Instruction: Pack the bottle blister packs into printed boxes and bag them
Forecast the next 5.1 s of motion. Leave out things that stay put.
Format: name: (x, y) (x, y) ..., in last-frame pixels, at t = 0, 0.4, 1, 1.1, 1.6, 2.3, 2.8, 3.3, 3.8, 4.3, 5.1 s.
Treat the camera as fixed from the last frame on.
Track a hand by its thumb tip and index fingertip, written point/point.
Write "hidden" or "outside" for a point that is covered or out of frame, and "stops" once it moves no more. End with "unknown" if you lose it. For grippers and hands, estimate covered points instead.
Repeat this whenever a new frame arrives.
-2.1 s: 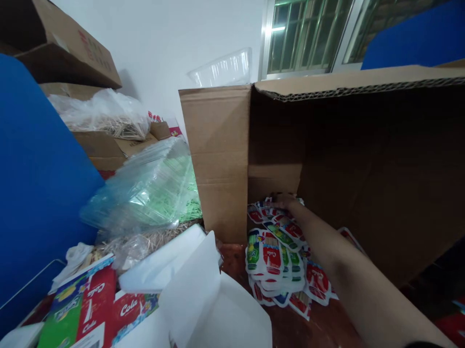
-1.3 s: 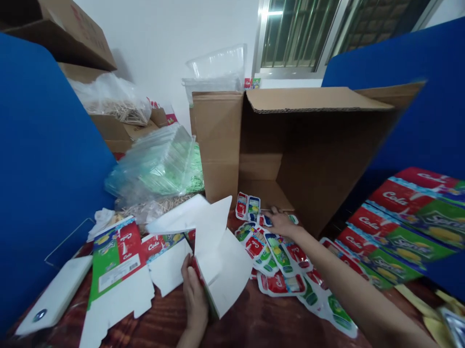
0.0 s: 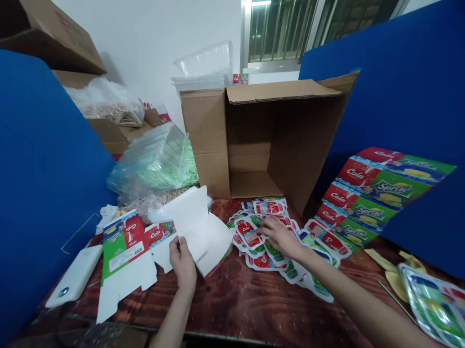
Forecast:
stack of bottle blister packs: hidden hidden (253, 298) (254, 299) (251, 298) (273, 307) (247, 303) (253, 305) (251, 299) (252, 300) (261, 307)
left hand: (182, 239)/(182, 238) (183, 246)/(169, 238) (247, 309)/(246, 292) (246, 311)/(246, 293) (249, 307)/(247, 282) (270, 310)/(255, 276) (240, 296)/(230, 298) (245, 305)/(242, 305) (227, 281)/(229, 283) (242, 302)/(231, 280) (239, 291)/(242, 274)
right hand: (270, 236)/(256, 234) (286, 262)/(281, 256) (271, 259)/(267, 250) (272, 257)/(268, 249) (280, 258)/(274, 249) (297, 290)/(284, 282) (283, 276)/(279, 271) (265, 289)/(265, 264) (258, 316)/(253, 306) (253, 287)/(244, 272) (267, 290)/(264, 282)

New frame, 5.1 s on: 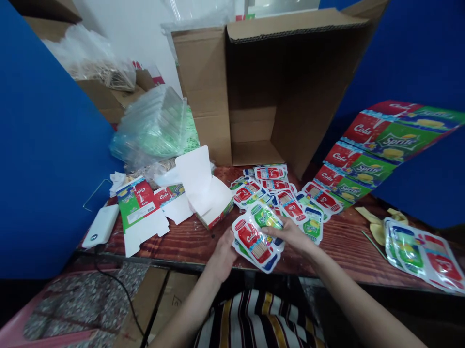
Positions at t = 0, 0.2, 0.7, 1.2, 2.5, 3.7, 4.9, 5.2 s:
stack of bottle blister packs: (256, 244) (251, 247) (246, 250) (247, 250) (248, 251) (251, 248) stops
left hand: (238, 231)/(241, 222) (247, 240)/(246, 233) (242, 246)/(238, 239) (242, 243)/(240, 237) (241, 242)/(239, 237) (218, 226)/(241, 228) (246, 244)/(244, 236) (246, 245)/(244, 236)
right hand: (262, 232)/(260, 228) (260, 225)/(260, 221) (249, 203)/(243, 190) (255, 194)/(246, 186) (265, 179)/(263, 175) (258, 242)/(254, 228) (255, 188)/(248, 186) (256, 210)/(247, 194)

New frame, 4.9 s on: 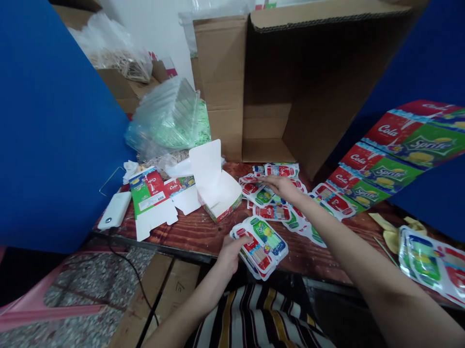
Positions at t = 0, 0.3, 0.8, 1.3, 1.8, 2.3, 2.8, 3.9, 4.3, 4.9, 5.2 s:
right hand: (265, 185)/(258, 182) (264, 207)/(256, 191) (263, 198)/(254, 188) (261, 200)/(253, 188) (263, 192)/(252, 188) (265, 186)/(250, 180) (268, 182)/(259, 175) (267, 215)/(274, 192) (264, 223)/(263, 204) (268, 217)/(266, 208) (288, 208)/(282, 208)

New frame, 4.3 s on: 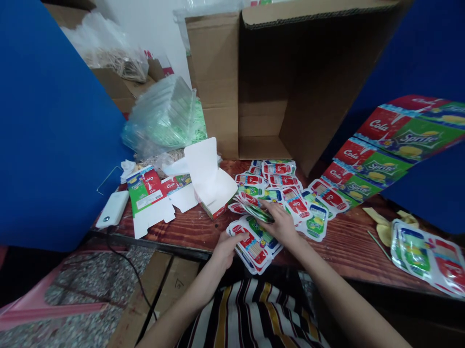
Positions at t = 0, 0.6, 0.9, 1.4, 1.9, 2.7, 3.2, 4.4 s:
left hand: (250, 234)/(247, 227) (251, 234)/(248, 229) (249, 235)/(247, 227) (239, 219)/(248, 220) (246, 232)/(244, 226) (246, 231)/(245, 224) (247, 231)/(246, 223) (260, 229)/(242, 218)
right hand: (259, 219)/(258, 200) (263, 213)/(261, 204) (281, 203)/(276, 203) (261, 228)/(259, 221) (253, 196)/(255, 187) (275, 208)/(271, 203) (273, 214)/(263, 217) (256, 230)/(256, 210)

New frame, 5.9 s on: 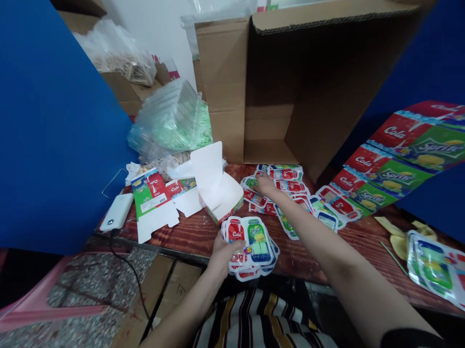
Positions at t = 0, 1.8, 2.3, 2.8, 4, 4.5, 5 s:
stack of bottle blister packs: (249, 246) (250, 247) (250, 246) (250, 245) (249, 246) (251, 246) (257, 239)
left hand: (247, 243)/(235, 230) (247, 243)/(236, 230) (248, 242)/(236, 230) (247, 242)/(236, 230) (248, 242)/(236, 229) (251, 242)/(239, 230) (238, 229)/(240, 225)
right hand: (252, 188)/(256, 179) (294, 217)/(289, 226) (325, 213)/(319, 220) (291, 208)/(286, 211) unknown

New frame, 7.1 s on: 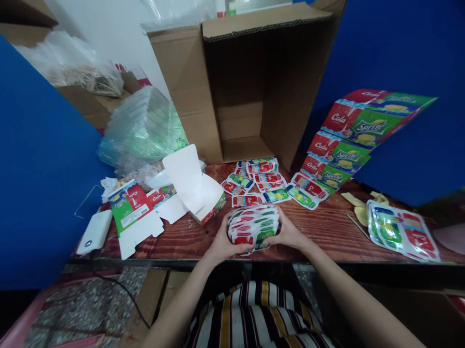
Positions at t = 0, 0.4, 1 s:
right hand: (264, 243)/(265, 205) (264, 253)/(268, 204) (260, 240)/(266, 207)

